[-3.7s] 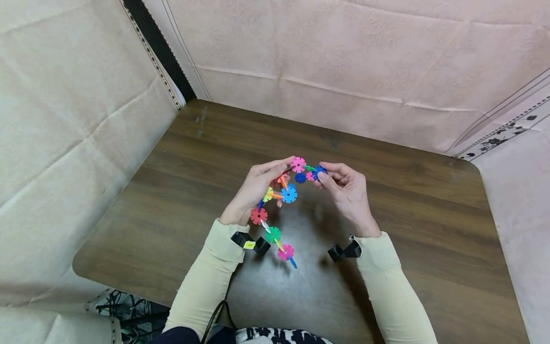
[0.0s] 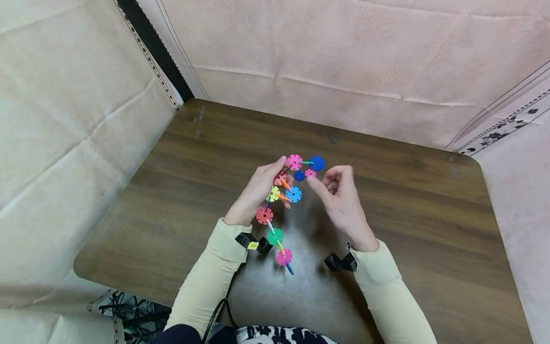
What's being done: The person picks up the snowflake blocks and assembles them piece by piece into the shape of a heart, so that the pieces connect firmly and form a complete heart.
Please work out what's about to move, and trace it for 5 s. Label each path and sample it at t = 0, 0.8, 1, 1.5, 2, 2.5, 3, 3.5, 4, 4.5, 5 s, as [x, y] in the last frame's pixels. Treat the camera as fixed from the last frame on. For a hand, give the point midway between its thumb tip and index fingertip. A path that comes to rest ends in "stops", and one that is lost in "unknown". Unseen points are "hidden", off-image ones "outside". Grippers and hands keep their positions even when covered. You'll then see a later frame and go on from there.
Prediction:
multicolored snowflake block chain: [289, 195] [288, 192] [291, 190] [294, 185] [295, 183] [296, 183] [296, 183] [298, 182] [281, 182] [300, 184] [296, 187]
left hand: [288, 172] [290, 162] [289, 160] [292, 169] [289, 165] [289, 163] [288, 163] [290, 164] [284, 159] [294, 165] [295, 168]
right hand: [315, 177] [295, 187] [298, 184] [300, 181] [300, 176] [301, 177] [300, 179] [302, 178] [321, 172] [304, 181] [300, 185]

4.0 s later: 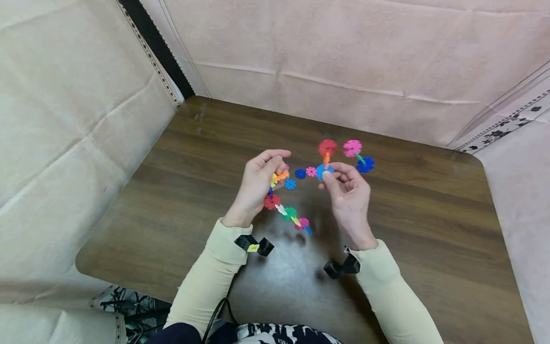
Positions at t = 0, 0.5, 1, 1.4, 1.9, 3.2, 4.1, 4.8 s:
multicolored snowflake block chain: [282, 180] [301, 182] [297, 185] [297, 182] [301, 177] [273, 170] [271, 177] [267, 183]
left hand: [285, 156] [295, 162] [296, 166] [294, 164] [287, 153] [268, 143] [267, 146] [270, 152]
right hand: [323, 170] [305, 179] [301, 183] [301, 180] [306, 174] [308, 170] [298, 174] [300, 177]

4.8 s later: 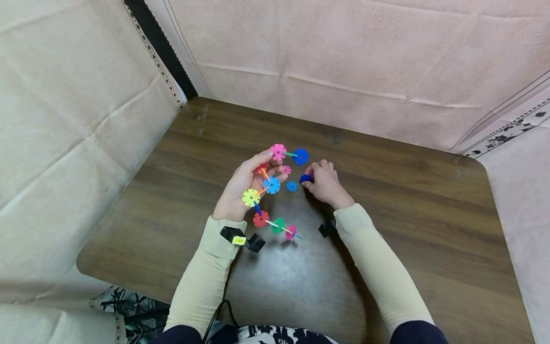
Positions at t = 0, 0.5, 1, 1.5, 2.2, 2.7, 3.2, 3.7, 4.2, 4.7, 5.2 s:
multicolored snowflake block chain: [271, 185] [272, 186] [273, 189] [278, 193] [280, 194] [278, 190] [267, 185] [247, 178] [245, 177] [247, 181] [249, 184]
dark blue snowflake block: [306, 179] [318, 159] [314, 162] [316, 164] [319, 163] [318, 156] [310, 159] [292, 165] stops
left hand: [274, 154] [277, 155] [280, 157] [289, 158] [292, 159] [275, 146] unknown
right hand: [302, 179] [317, 161] [315, 165] [316, 166] [316, 165] [318, 159] [310, 160] [311, 160] [311, 178] [311, 175] [307, 168]

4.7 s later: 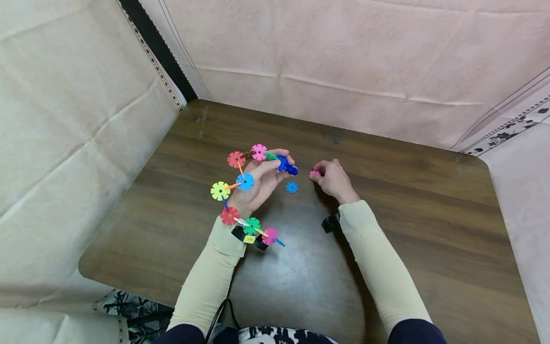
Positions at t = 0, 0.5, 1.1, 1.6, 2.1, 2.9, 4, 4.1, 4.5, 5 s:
multicolored snowflake block chain: [245, 183] [247, 186] [248, 186] [251, 187] [256, 189] [245, 192] stops
dark blue snowflake block: [292, 170] [290, 167] [292, 168] [295, 170] [299, 172] [288, 174] [280, 173] stops
pink snowflake block: [315, 175] [308, 171] [301, 176] [306, 177] [309, 178] [299, 179] [288, 178] stops
light blue snowflake block: [292, 187] [292, 187] [292, 187] [292, 187] [292, 187] [290, 187] [303, 179] stops
left hand: [281, 157] [280, 158] [283, 157] [288, 161] [293, 164] [281, 164] [275, 163] stops
right hand: [311, 175] [306, 169] [302, 173] [305, 174] [308, 174] [290, 185] [295, 182] [296, 182] [300, 185] [303, 185]

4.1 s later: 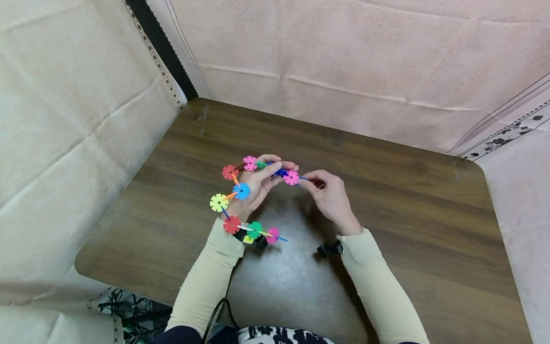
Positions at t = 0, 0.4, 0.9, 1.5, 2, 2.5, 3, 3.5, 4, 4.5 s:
multicolored snowflake block chain: [242, 191] [242, 190] [244, 191] [243, 191] [245, 192] [250, 194] [245, 194] [230, 191] stops
dark blue snowflake block: [282, 173] [282, 171] [284, 172] [284, 172] [286, 173] [290, 173] [281, 166] [261, 162] stops
pink snowflake block: [291, 178] [291, 176] [294, 177] [293, 177] [295, 178] [298, 178] [291, 170] [271, 163] stops
light blue snowflake block: [305, 179] [303, 182] [307, 181] [306, 181] [307, 182] [310, 181] [303, 172] [283, 167] stops
pink snowflake block: hidden hidden hidden hidden hidden hidden hidden [287, 173] [291, 171] [302, 170]
left hand: [277, 162] [277, 160] [279, 162] [279, 161] [280, 162] [284, 164] [290, 167] [274, 160] stops
right hand: [298, 182] [302, 185] [305, 184] [305, 185] [303, 185] [304, 185] [299, 175] [285, 171] [289, 173] [300, 168]

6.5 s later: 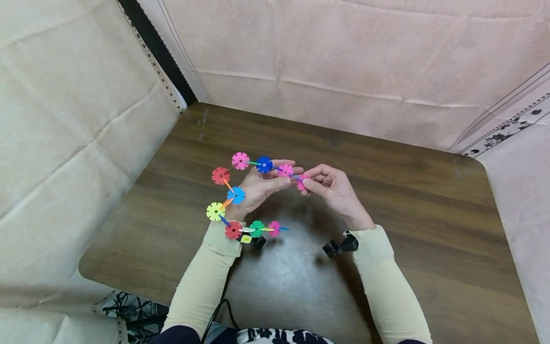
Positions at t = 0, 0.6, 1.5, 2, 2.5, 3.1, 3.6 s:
multicolored snowflake block chain: [236, 196] [241, 188] [284, 125] [286, 120] [290, 129] [300, 122] [306, 124]
dark blue snowflake block: [275, 168] [286, 162] [338, 130] [331, 142] [322, 151] [323, 151] [327, 154]
pink snowflake block: [285, 171] [295, 166] [342, 140] [329, 150] [318, 159] stops
light blue snowflake block: [295, 177] [304, 173] [345, 151] [328, 161] [314, 168] stops
pink snowflake block: [303, 183] [312, 180] [344, 160] [324, 166] [309, 172] stops
left hand: [291, 171] [279, 171] [279, 171] [283, 158] [295, 159] stops
right hand: [302, 180] [311, 177] [347, 158] [325, 163] [308, 171] [305, 174] [304, 174]

